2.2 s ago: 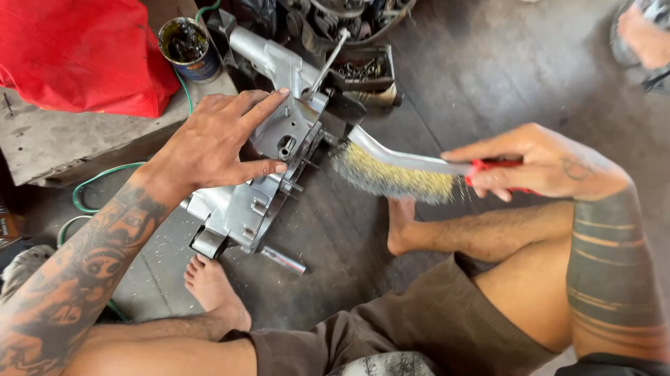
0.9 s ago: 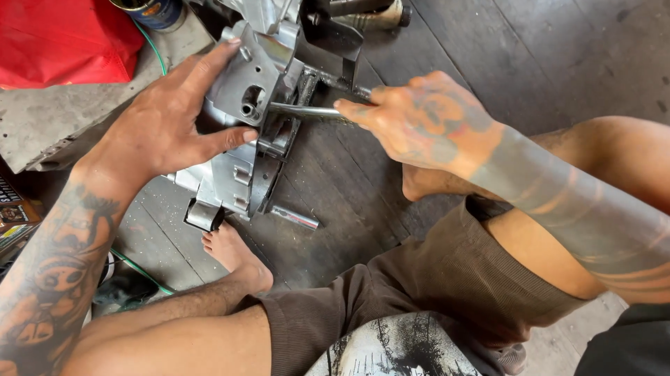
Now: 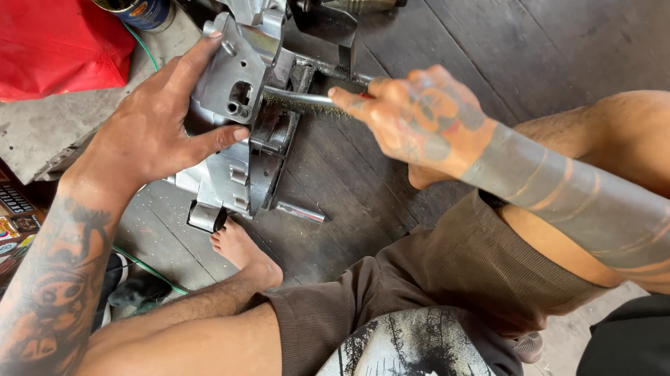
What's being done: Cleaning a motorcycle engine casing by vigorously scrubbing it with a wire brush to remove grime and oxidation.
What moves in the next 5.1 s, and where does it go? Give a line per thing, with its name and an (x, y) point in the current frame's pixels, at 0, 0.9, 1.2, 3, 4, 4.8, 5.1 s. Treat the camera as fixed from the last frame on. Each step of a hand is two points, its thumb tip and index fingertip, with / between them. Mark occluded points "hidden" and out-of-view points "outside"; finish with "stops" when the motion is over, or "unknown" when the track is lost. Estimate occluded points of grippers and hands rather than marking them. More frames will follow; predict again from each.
wire brush with red handle: (312, 101) (315, 95) (314, 95) (314, 103) (329, 141) (316, 140) (321, 113)
right hand: (368, 114)/(335, 93) (391, 130)/(338, 96) (379, 121)/(336, 97) (383, 134)/(340, 101) (368, 144)/(332, 132) (357, 147)/(326, 132) (367, 117)/(338, 106)

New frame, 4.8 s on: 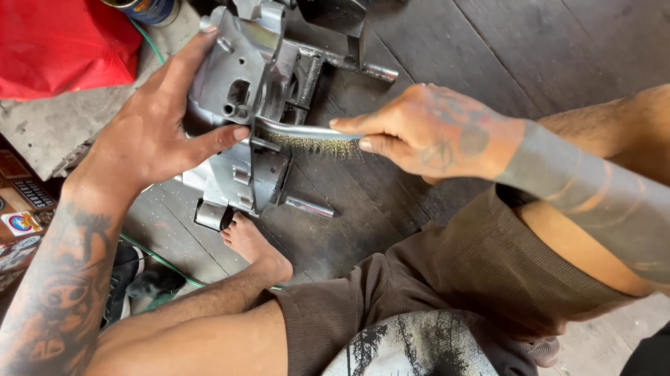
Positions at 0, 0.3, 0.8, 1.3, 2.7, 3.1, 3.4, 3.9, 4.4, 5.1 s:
wire brush with red handle: (322, 137) (328, 107) (321, 126) (336, 131) (368, 124) (307, 131) (307, 124) (306, 72) (308, 55) (322, 30)
left hand: (242, 133)/(211, 30) (242, 133)/(211, 29) (244, 134)/(212, 30) (244, 134)/(211, 29) (239, 134)/(200, 38) (239, 131)/(198, 40) (232, 139)/(183, 59) (239, 163)/(166, 84) (242, 151)/(176, 82) (229, 156)/(230, 118)
right hand: (366, 143)/(334, 127) (377, 110)/(346, 99) (364, 127)/(330, 109) (389, 164)/(341, 120) (370, 172)/(372, 136) (321, 181)/(322, 137) (313, 168)/(319, 125) (314, 119)/(314, 79) (313, 107)/(310, 71) (328, 82)/(319, 49)

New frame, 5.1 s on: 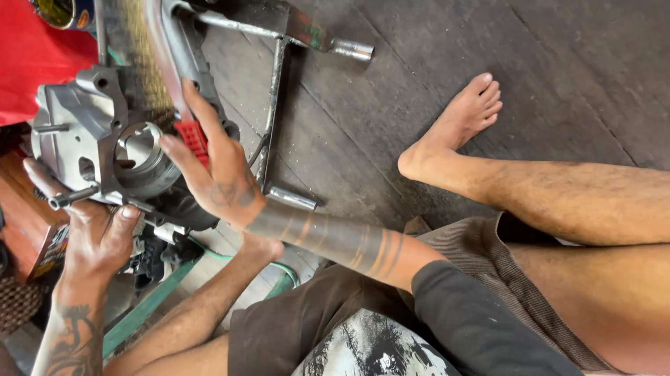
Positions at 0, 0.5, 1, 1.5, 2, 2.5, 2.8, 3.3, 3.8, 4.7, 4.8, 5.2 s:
wire brush with red handle: (170, 84) (176, 134) (177, 120) (165, 92) (181, 145) (138, 84) (155, 70) (175, 116) (172, 112) (226, 196) (220, 171) (175, 116)
left hand: (133, 205)/(83, 198) (137, 206)/(104, 144) (132, 219)/(145, 201) (129, 224)/(129, 219) (133, 224)/(117, 185) (137, 213)/(116, 156) (137, 215)/(121, 164) (130, 224)/(107, 257) (122, 240)/(114, 262) (108, 251)/(111, 235) (98, 266)/(88, 276) (114, 247)/(101, 267)
right hand: (172, 152)/(190, 93) (192, 186)/(198, 135) (199, 179)/(202, 129) (186, 166)/(193, 115) (201, 195)/(203, 146) (176, 159)/(174, 107) (188, 139)/(190, 83) (196, 165)/(196, 117) (191, 171)/(197, 126) (262, 228)/(252, 196) (254, 212)/(246, 179) (213, 171)/(204, 130)

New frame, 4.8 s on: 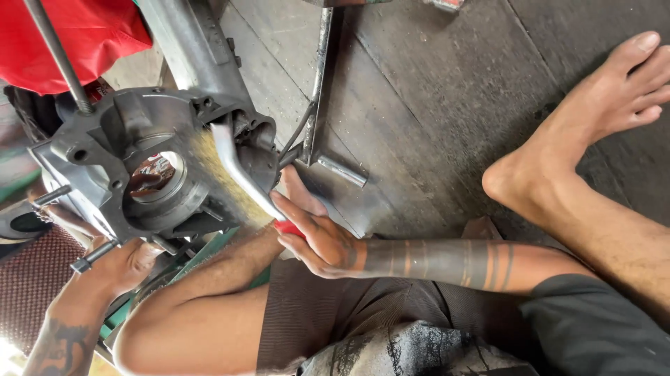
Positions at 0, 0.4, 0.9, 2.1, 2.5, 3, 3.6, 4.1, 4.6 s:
wire brush with red handle: (247, 190) (179, 157) (181, 157) (161, 198) (170, 207) (111, 169) (121, 170) (136, 194) (135, 143)
left hand: (154, 249)/(153, 245) (163, 239)/(161, 241) (183, 223)/(172, 195) (164, 251)/(78, 171) (165, 251)/(82, 172) (163, 255)/(73, 179) (167, 252)/(75, 178) (167, 245)/(75, 169) (184, 234)/(86, 175)
right hand: (284, 236)/(275, 200) (228, 219)/(216, 167) (222, 220)/(214, 161) (181, 234)/(171, 181) (190, 244)/(180, 190) (164, 222)/(144, 162) (173, 224)/(152, 165) (163, 235)/(143, 171) (181, 210)/(166, 140)

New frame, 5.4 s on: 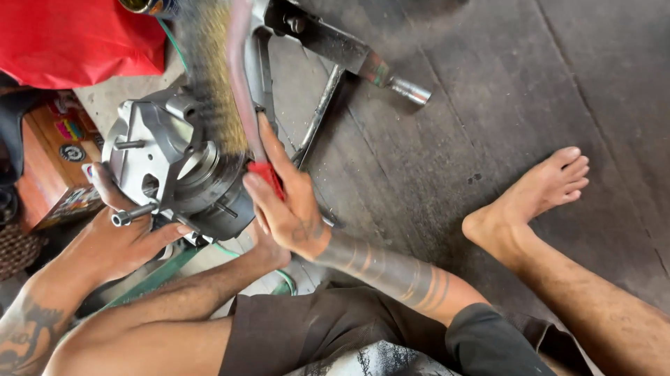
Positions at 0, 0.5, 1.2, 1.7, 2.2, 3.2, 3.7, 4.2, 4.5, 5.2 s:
wire brush with red handle: (241, 113) (278, 207) (222, 128) (300, 158) (312, 181) (297, 197) (319, 211) (273, 206) (272, 207) (281, 218)
left hand: (181, 233)/(177, 207) (133, 244)/(158, 242) (132, 250)/(157, 250) (155, 239)/(164, 238) (282, 168)/(292, 180) (279, 187)/(296, 190) (195, 222)/(167, 189) (199, 231)/(162, 167) (198, 229)/(164, 164) (194, 226)/(156, 161)
right hand: (251, 184)/(263, 130) (304, 249)/(294, 214) (256, 192)/(253, 143) (322, 204)/(322, 166) (327, 208)/(321, 182) (315, 217)/(308, 192) (365, 235)/(348, 211) (302, 233)/(289, 212) (300, 232)/(288, 211) (315, 242)/(299, 220)

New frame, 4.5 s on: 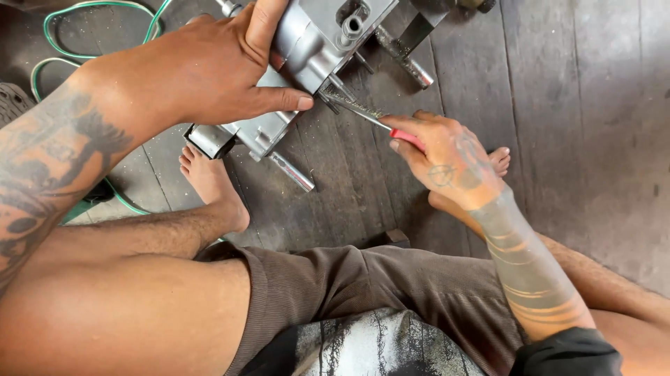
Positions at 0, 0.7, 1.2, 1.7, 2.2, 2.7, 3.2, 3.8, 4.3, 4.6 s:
wire brush with red handle: (364, 114) (367, 130) (420, 95) (416, 77) (420, 121) (407, 125) (414, 107) (396, 104) (408, 102) (392, 103)
left hand: (303, 107)/(292, 6) (298, 103)/outside (293, 98)/outside (288, 100)/outside (289, 105)/outside (286, 96)/outside (300, 101)/(240, 0) (296, 99)/outside (299, 100)/outside (296, 99)/(231, 22)
right hand: (400, 143)/(381, 122) (402, 159)/(390, 135) (447, 132)/(439, 115) (452, 105)/(443, 88) (451, 143)/(433, 132) (429, 158)/(419, 131) (444, 135)/(424, 113) (414, 141)/(411, 106) (427, 138)/(423, 107) (400, 147)/(405, 110)

